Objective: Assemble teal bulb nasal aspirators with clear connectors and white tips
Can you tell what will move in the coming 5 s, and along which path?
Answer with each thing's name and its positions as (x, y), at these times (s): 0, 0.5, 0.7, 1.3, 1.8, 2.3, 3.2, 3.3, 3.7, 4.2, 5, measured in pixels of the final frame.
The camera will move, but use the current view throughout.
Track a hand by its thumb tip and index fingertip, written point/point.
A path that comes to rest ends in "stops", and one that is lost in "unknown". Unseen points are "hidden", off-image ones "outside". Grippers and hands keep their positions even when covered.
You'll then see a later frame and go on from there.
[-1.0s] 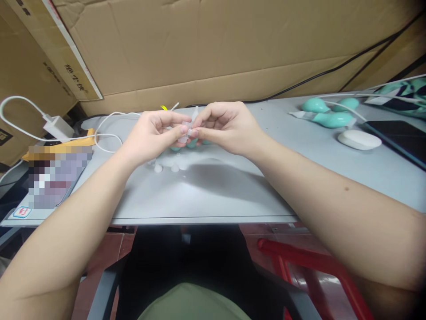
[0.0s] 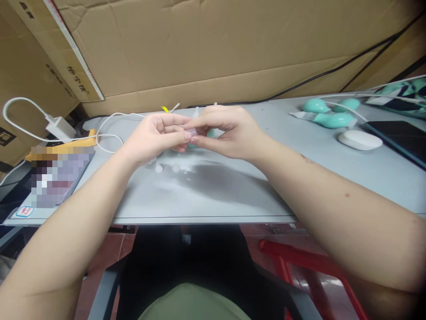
teal rubber bulb: (177, 147) (177, 147) (177, 147) (177, 147) (177, 140) (141, 98) (171, 132) (170, 131) (170, 128) (174, 131) (176, 134)
clear plastic connector: (189, 133) (190, 133) (189, 132) (188, 129) (189, 129) (194, 120) (191, 126) (190, 125) (191, 124) (191, 129) (193, 131)
small white valve plug: (188, 136) (189, 135) (189, 133) (189, 127) (191, 126) (195, 117) hidden hidden hidden hidden hidden
left hand: (199, 136)/(197, 130) (192, 136)/(195, 124) (196, 134)/(195, 120) (188, 136)/(191, 115) (177, 140)/(179, 136) (139, 77)/(149, 83) (181, 132)/(183, 132) (181, 133)/(183, 132) (184, 131)/(180, 127) (184, 135)/(181, 130) (186, 137)/(184, 134)
right hand: (187, 140)/(181, 135) (186, 138)/(181, 137) (187, 137)/(181, 136) (189, 133)/(184, 131) (187, 133)/(186, 129) (188, 125)/(193, 119) (188, 134)/(187, 124) (188, 133)/(188, 124) (188, 132)/(192, 127) (186, 139)/(192, 135) (185, 142)/(194, 137)

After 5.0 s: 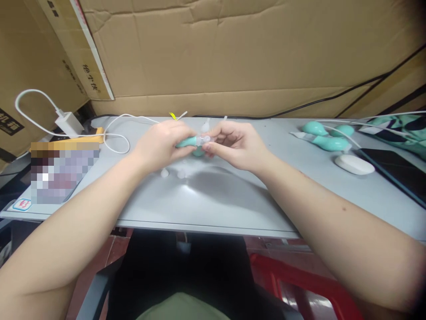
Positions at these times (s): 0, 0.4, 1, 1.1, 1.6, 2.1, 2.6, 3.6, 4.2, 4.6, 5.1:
teal rubber bulb: (187, 142) (189, 144) (193, 145) (193, 145) (194, 149) (194, 148) (149, 111) (174, 140) stops
clear plastic connector: (203, 140) (204, 141) (206, 142) (206, 143) (203, 147) (203, 145) (165, 93) (193, 136) stops
small white valve plug: hidden hidden hidden hidden hidden hidden (159, 91) (191, 132) stops
white nozzle tip: (181, 174) (181, 174) (181, 174) (181, 174) (181, 174) (181, 174) (181, 174) (205, 147) (205, 141) stops
left hand: (195, 145)/(192, 142) (197, 147)/(194, 141) (201, 148)/(197, 140) (200, 148)/(196, 140) (200, 149)/(190, 145) (203, 148)/(195, 142) (168, 100)/(162, 100) (186, 144)/(187, 138) (188, 146)/(187, 142) (187, 146)/(187, 141) (192, 144)/(190, 144)
right hand: (196, 151)/(204, 146) (194, 156)/(204, 146) (198, 159)/(207, 147) (198, 160)/(206, 148) (192, 161)/(204, 153) (192, 156)/(203, 152) (186, 165)/(181, 149) (195, 149)/(203, 144) (196, 144)/(206, 133) (197, 145)/(204, 131) (197, 147)/(201, 138)

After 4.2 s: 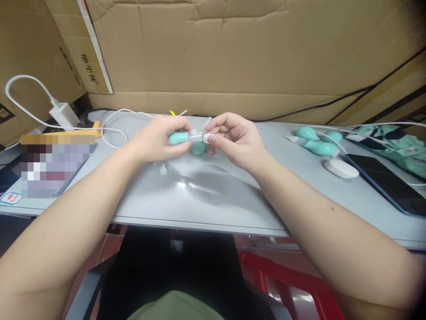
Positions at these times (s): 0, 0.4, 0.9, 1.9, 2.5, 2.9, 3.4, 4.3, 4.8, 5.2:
clear plastic connector: (196, 136) (196, 136) (196, 136) (196, 138) (198, 139) (198, 141) (196, 139) (196, 135) (182, 124) (183, 134)
white nozzle tip: (207, 139) (207, 136) (206, 137) (206, 139) (206, 140) (205, 142) (205, 140) (206, 136) (180, 113) (186, 124)
left hand: (189, 143)/(188, 139) (188, 143)/(188, 138) (193, 142)/(190, 141) (194, 143)/(190, 144) (193, 144)/(190, 145) (193, 146)/(186, 145) (194, 145)/(192, 144) (202, 141)/(190, 141) (187, 129)/(183, 123) (188, 139)/(182, 118)
right hand: (198, 141)/(208, 131) (199, 142)/(206, 129) (198, 144)/(202, 136) (206, 140)/(204, 144) (204, 143)/(200, 146) (201, 145)/(199, 146) (205, 142)/(202, 142) (201, 140)/(207, 151) (216, 122)/(211, 127) (209, 135)/(205, 143)

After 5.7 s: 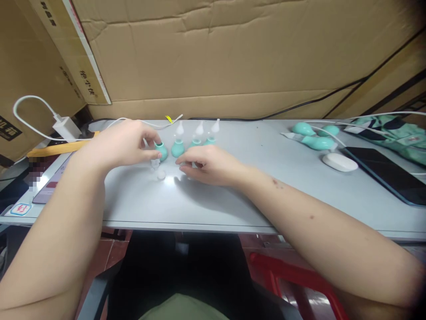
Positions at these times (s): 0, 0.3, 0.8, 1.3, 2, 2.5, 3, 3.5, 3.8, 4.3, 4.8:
left hand: (158, 155)/(157, 150) (155, 161)/(160, 154) (154, 163)/(159, 162) (148, 163)/(150, 161) (147, 164)/(148, 161) (144, 166)/(147, 165) (165, 169)/(162, 172) (163, 138)/(164, 141) (167, 143)/(164, 144) (167, 141)/(175, 138) (163, 141)/(171, 137)
right hand: (183, 165)/(177, 167) (183, 161)/(177, 164) (181, 156)/(178, 164) (162, 176)/(159, 172) (153, 175)/(153, 178) (154, 176)/(154, 181) (180, 145)/(180, 149) (169, 149)/(171, 145) (166, 143)/(171, 138) (171, 141)/(169, 136) (165, 140)/(167, 136)

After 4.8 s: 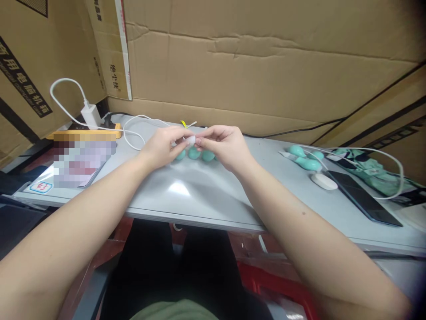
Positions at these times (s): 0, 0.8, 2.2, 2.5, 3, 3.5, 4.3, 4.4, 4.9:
clear plastic connector: hidden hidden hidden hidden hidden hidden (170, 162) (176, 163) (188, 170)
small white valve plug: (190, 141) (191, 142) (192, 145) (192, 148) (193, 152) hidden hidden hidden hidden
left hand: (188, 142)/(195, 140) (184, 143)/(191, 142) (188, 146)/(191, 149) (187, 148)/(189, 152) (187, 153)/(189, 156) (179, 160)/(183, 163) (167, 165)/(164, 164) (167, 163)/(165, 165) (176, 154)/(173, 157)
right hand: (193, 142)/(195, 139) (195, 145)/(195, 145) (192, 145)/(195, 146) (193, 149)/(196, 147) (193, 151)/(196, 151) (191, 160)/(192, 162) (204, 167)/(201, 172) (205, 168)/(202, 172) (200, 170)/(200, 170)

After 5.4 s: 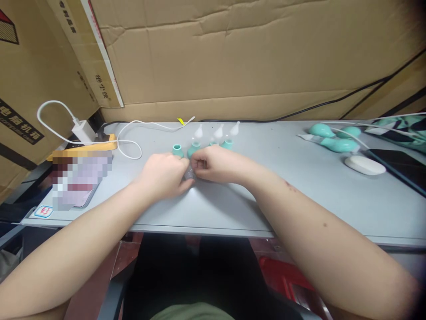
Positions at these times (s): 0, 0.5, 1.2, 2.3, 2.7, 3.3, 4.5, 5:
clear plastic connector: (189, 174) (188, 158) (182, 143) (184, 146) (184, 148) (187, 149) (188, 156) (192, 149)
small white valve plug: hidden hidden (187, 143) (189, 149) (189, 152) (186, 151) hidden (196, 145)
left hand: (189, 178)/(179, 172) (189, 166)/(189, 153) (188, 153)/(186, 130) (189, 157)/(190, 140) (188, 158)/(192, 147) (188, 153)/(191, 146) (193, 157)/(189, 154) (191, 166)/(189, 160)
right hand: (201, 173)/(202, 172) (188, 154)/(196, 152) (187, 142)/(191, 142) (187, 151)/(193, 148) (187, 158)/(195, 151) (185, 154)/(179, 146) (179, 166)/(188, 159) (186, 151)/(198, 145)

